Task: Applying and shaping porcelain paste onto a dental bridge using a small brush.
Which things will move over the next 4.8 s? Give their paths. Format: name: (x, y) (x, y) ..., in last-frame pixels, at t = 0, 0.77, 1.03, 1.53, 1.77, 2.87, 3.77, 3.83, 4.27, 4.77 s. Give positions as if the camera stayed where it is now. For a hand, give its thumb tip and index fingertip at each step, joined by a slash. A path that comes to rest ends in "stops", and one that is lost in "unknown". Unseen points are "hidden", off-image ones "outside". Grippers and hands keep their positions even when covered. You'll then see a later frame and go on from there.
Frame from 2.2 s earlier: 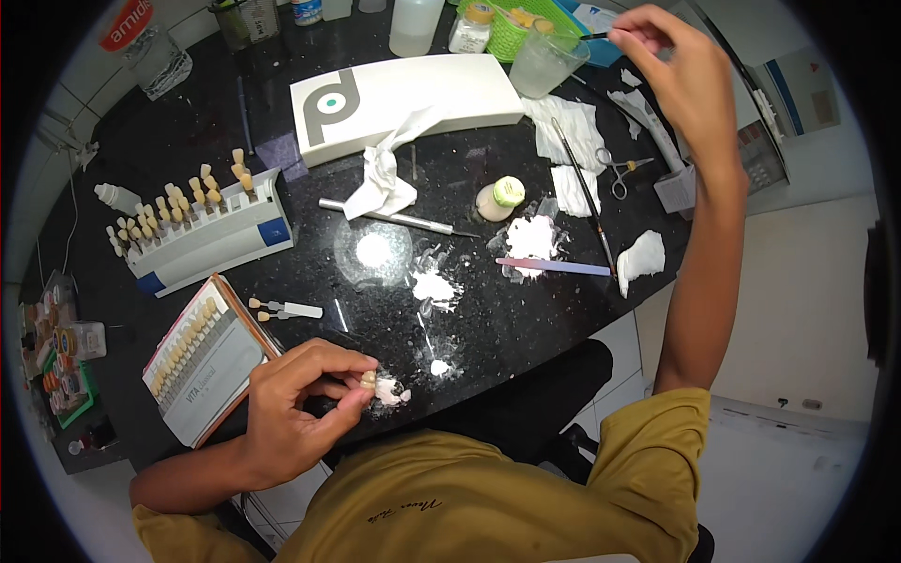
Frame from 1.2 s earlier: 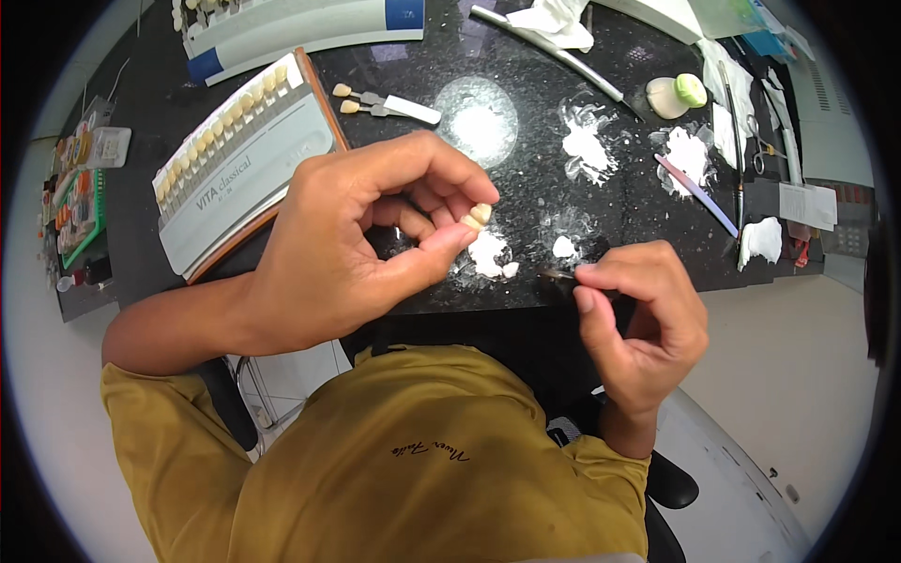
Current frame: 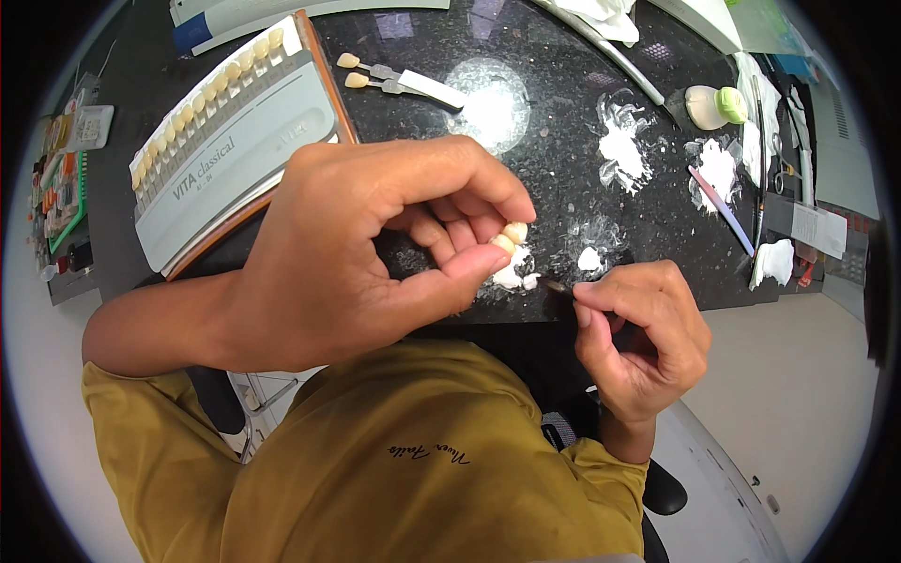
short black brush: (562, 289) (556, 253) (557, 251) (552, 252) (552, 251) (554, 250) (560, 289) (559, 289) (562, 293) (549, 256)
right hand: (580, 294)/(590, 281) (564, 282)/(594, 266) (562, 284)/(589, 266) (582, 284)/(591, 272) unknown

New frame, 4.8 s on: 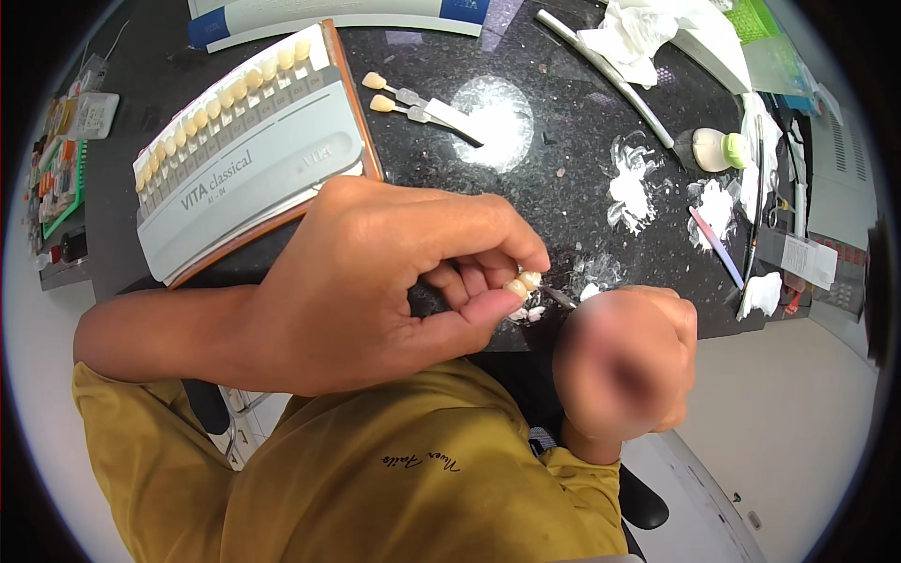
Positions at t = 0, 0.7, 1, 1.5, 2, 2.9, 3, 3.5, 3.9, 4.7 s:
ivory dental bridge: (524, 284) (526, 284) (512, 283) (491, 280) (476, 269) (518, 275) (523, 280) stops
short black brush: (563, 298) (563, 293) (562, 295) (763, 338) (705, 271) (680, 266) stops
small folded white tissue: (760, 294) (760, 294) (760, 294) (760, 294) (760, 294) (782, 302) (719, 294) (588, 249) (582, 249) (782, 262)
right hand: (566, 316)/(598, 312) (581, 315)/(596, 314) (580, 317)/(594, 313) (737, 357)/(755, 358) (675, 275)/(691, 266) (802, 323)/(802, 318) (751, 306)/(763, 304) (563, 287)/(588, 261) (549, 297)/(565, 272) (814, 277)/(816, 268)

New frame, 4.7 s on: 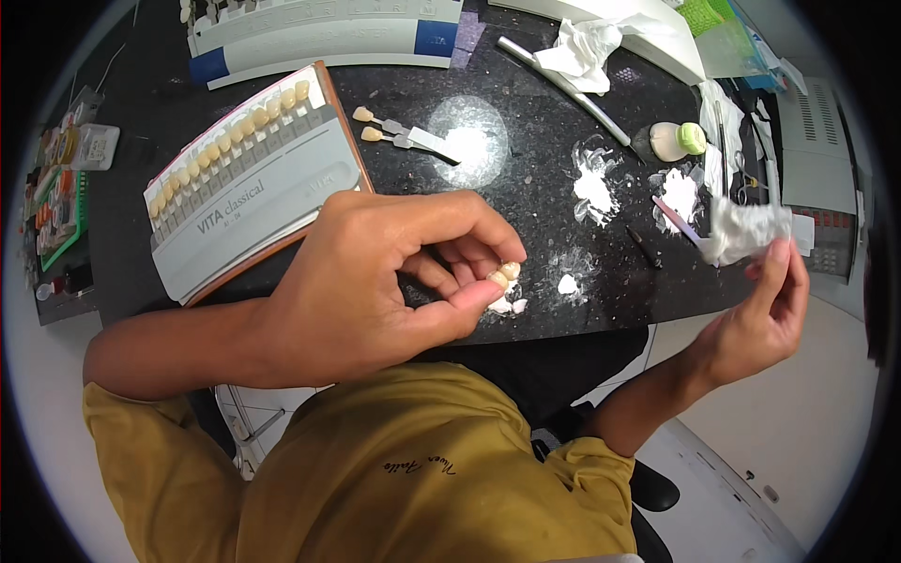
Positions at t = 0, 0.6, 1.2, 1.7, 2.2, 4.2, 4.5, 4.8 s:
ivory dental bridge: (505, 274) (509, 269) (484, 281) (483, 277) (501, 272) stops
short black brush: (645, 248) (648, 245) (757, 46) (784, 116) (788, 218) (544, 286) (544, 288) (545, 280)
small folded white tissue: (746, 231) (710, 202) stops
right hand: (779, 238)/(781, 229) (661, 259)/(671, 245) (771, 44)/(769, 39) (787, 118)/(787, 115) (786, 225)/(789, 219) (549, 297)/(570, 289) stops

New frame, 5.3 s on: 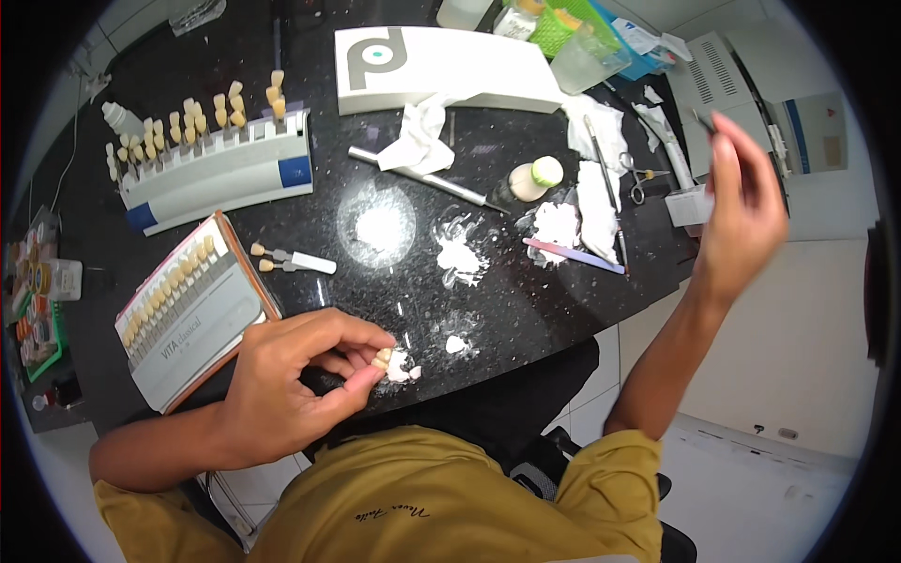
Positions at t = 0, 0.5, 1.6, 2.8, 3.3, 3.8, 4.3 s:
short black brush: (707, 124) (596, 45) (501, 346) (451, 373) (441, 361) (432, 359) (431, 359)
right hand: (712, 137)/(711, 121) (602, 32)/(612, 33) (518, 346)/(522, 332) (470, 370)/(468, 362) (456, 367)/(465, 357) (444, 374)/(441, 360) (444, 373)/(443, 360)

